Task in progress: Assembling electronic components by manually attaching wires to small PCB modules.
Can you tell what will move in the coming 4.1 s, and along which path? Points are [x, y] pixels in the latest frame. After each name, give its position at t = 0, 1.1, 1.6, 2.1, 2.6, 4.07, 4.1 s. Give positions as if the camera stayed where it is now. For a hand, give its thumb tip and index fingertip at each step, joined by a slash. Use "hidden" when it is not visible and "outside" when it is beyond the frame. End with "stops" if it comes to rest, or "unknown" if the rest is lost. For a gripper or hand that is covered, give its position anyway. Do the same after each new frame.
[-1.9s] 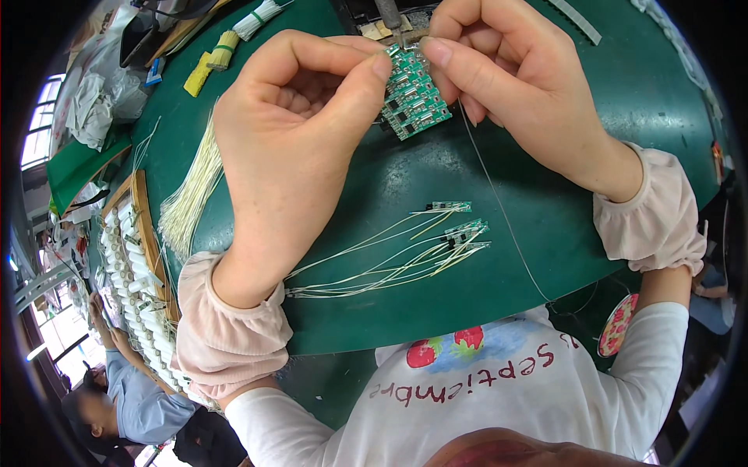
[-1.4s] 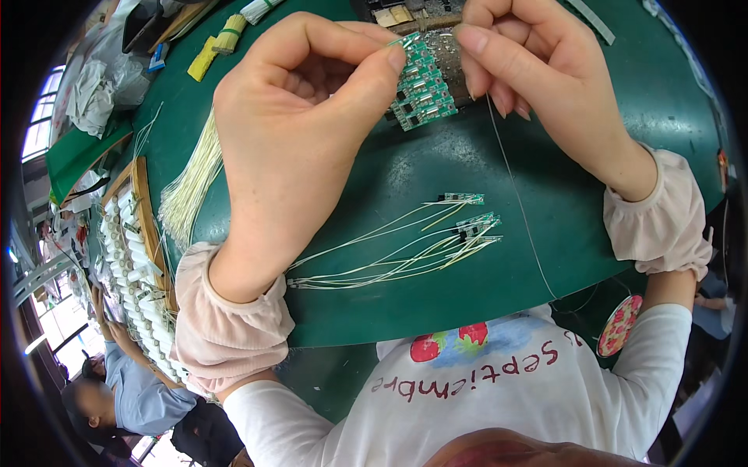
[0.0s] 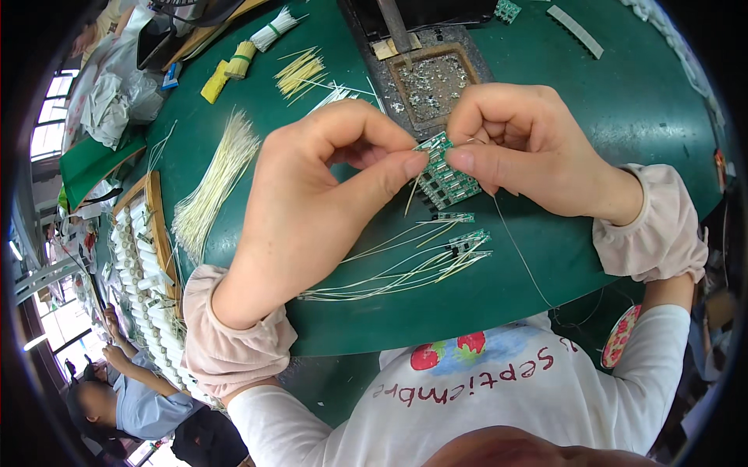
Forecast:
green PCB panel: [446, 177] [439, 186] [440, 184] [441, 185] [434, 187] [444, 159] [444, 160]
left hand: [413, 170]/[404, 153] [308, 87]/[314, 76] [285, 56]/[291, 48] [277, 60]/[284, 48] [282, 52]/[289, 46] [418, 168]/[414, 165] [417, 169]/[413, 166]
right hand: [454, 160]/[465, 161] [448, 169]/[464, 171] [445, 169]/[458, 172] [446, 172]/[459, 172] [442, 172]/[455, 173] [453, 139]/[467, 150] [452, 142]/[468, 151]

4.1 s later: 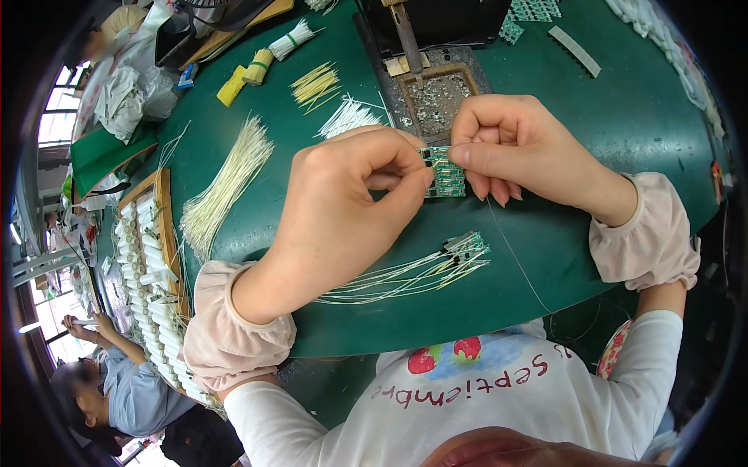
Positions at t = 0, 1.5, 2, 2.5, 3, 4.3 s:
green PCB panel: [444, 173] [435, 156] [435, 125] [439, 130] [434, 135] [432, 118]
thin solder wire: [510, 248] [509, 246] [525, 219] [527, 216] [522, 219] [515, 216]
short yellow wire: [434, 166] [419, 146] [419, 114] [424, 123] [421, 123] [416, 109]
left hand: [420, 180]/[417, 177] [412, 164]/[406, 163] [414, 131]/[405, 131] [416, 136]/[407, 136] [411, 136]/[400, 140] [403, 125]/[396, 121]
right hand: [452, 156]/[466, 165] [465, 125]/[466, 123] [453, 94]/[469, 95] [452, 110]/[459, 115] [449, 111]/[459, 113] [455, 87]/[467, 80]

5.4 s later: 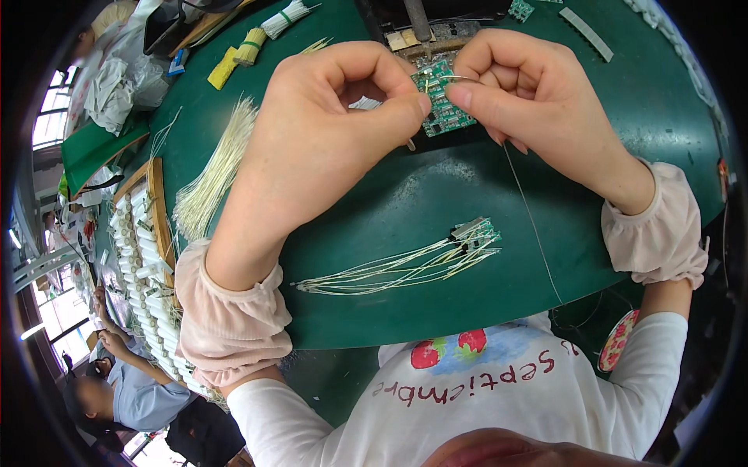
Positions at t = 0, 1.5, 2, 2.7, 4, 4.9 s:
green PCB panel: [444, 103] [442, 90] [445, 113] [447, 134] [441, 177] [437, 178]
thin solder wire: [528, 210] [533, 206] [529, 213] [528, 221] [520, 243] [523, 246]
short yellow wire: [425, 91] [421, 74] [426, 97] [432, 124] [418, 187] [414, 185]
left hand: [422, 105]/[412, 106] [414, 86]/[410, 86] [420, 113]/[415, 111] [418, 139]/[413, 138] [187, 225]/[181, 226] [287, 173]/[278, 167]
right hand: [454, 93]/[465, 92] [450, 78]/[460, 83] [453, 102]/[464, 105] [452, 129]/[467, 133] [457, 170]/[472, 170] [452, 174]/[468, 170]

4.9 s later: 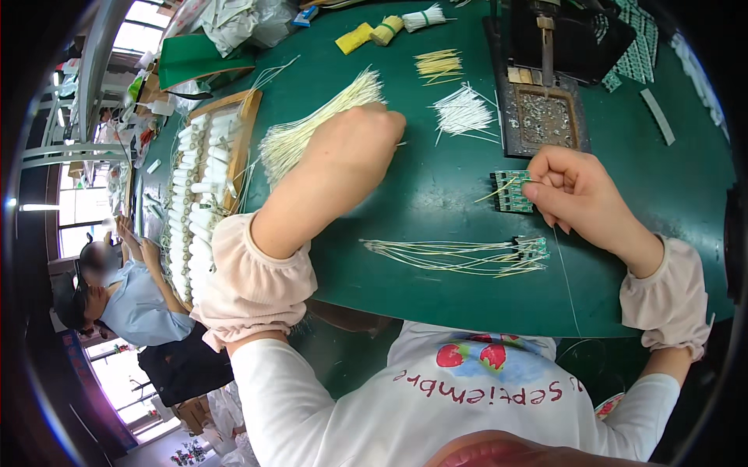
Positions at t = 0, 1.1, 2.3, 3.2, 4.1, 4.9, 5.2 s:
green PCB panel: [514, 191] [534, 163] [534, 134] [531, 134] [534, 133] [539, 124] [538, 133]
thin solder wire: [565, 269] [578, 242] [578, 230] [577, 231] [574, 229] [572, 223] [576, 228]
short yellow wire: [494, 191] [509, 161] [508, 132] [507, 131] hidden hidden hidden
long cream wire pair: hidden [533, 135] [470, 131] [471, 129] hidden hidden hidden
left hand: [389, 144]/[382, 137] [523, 134]/[517, 130] [519, 101]/[515, 100] [521, 97]/[511, 100] [526, 120]/[517, 117] [528, 109]/[519, 103] [523, 115]/[514, 111]
right hand: [527, 192]/[539, 194] [543, 166]/[555, 167] [546, 129]/[554, 132] [542, 131]/[547, 136] [553, 113]/[558, 125] [562, 106]/[570, 109] [558, 110]/[562, 119]

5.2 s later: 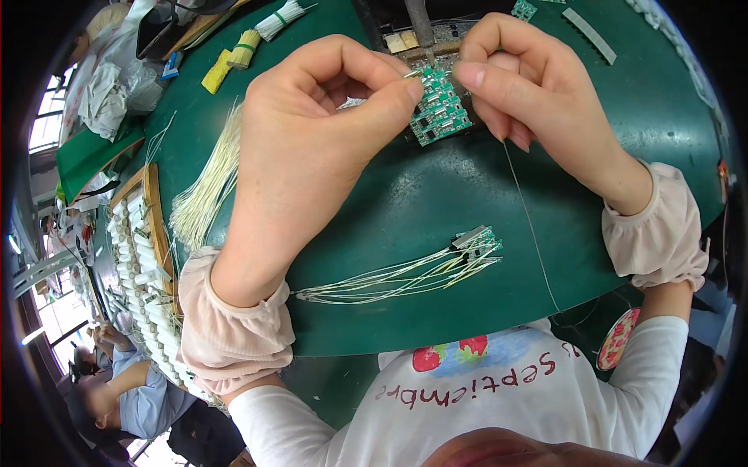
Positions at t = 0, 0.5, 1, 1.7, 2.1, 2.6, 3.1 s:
green PCB panel: [438, 109] [438, 139] [434, 161] [433, 170] [438, 144] [439, 149] [434, 127]
thin solder wire: [526, 212] [523, 226] [527, 234] [529, 239] [533, 231] [530, 232] [522, 221]
short yellow wire: hidden hidden [405, 171] [407, 178] [402, 151] hidden hidden
long cream wire pair: hidden [377, 128] [351, 179] [345, 193] hidden hidden hidden
short white wire: hidden hidden hidden [382, 116] [418, 114] [373, 141] [371, 120]
left hand: [409, 93]/[397, 92] [415, 127]/[404, 124] [355, 117]/[343, 107] [359, 122]/[356, 116] [394, 130]/[389, 116] [426, 138]/[413, 131] [423, 115]/[410, 111]
right hand: [457, 68]/[468, 77] [447, 122]/[458, 127] [449, 151]/[464, 151] [451, 160]/[466, 160] [455, 138]/[467, 136] [454, 141]/[466, 141] [463, 87]/[476, 90]

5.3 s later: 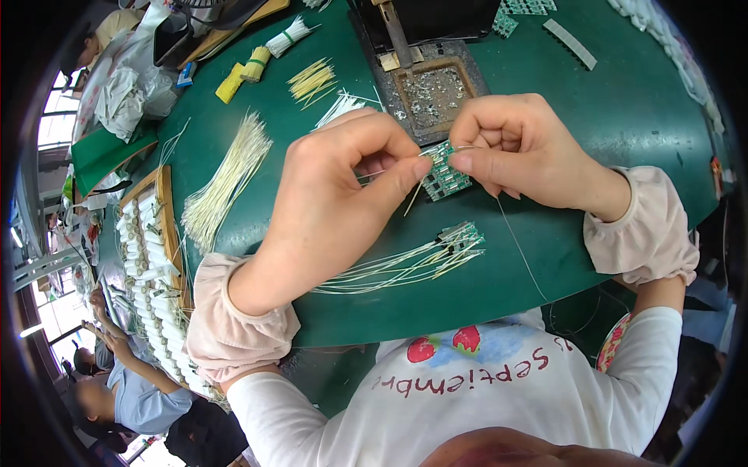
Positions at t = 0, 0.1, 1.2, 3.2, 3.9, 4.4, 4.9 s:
green PCB panel: [444, 174] [445, 175] [495, 197] stops
long cream wire pair: [365, 177] [365, 179] [344, 215] stops
left hand: [418, 168]/[406, 166] [422, 174]/[410, 172] [109, 450]/[87, 397] unknown

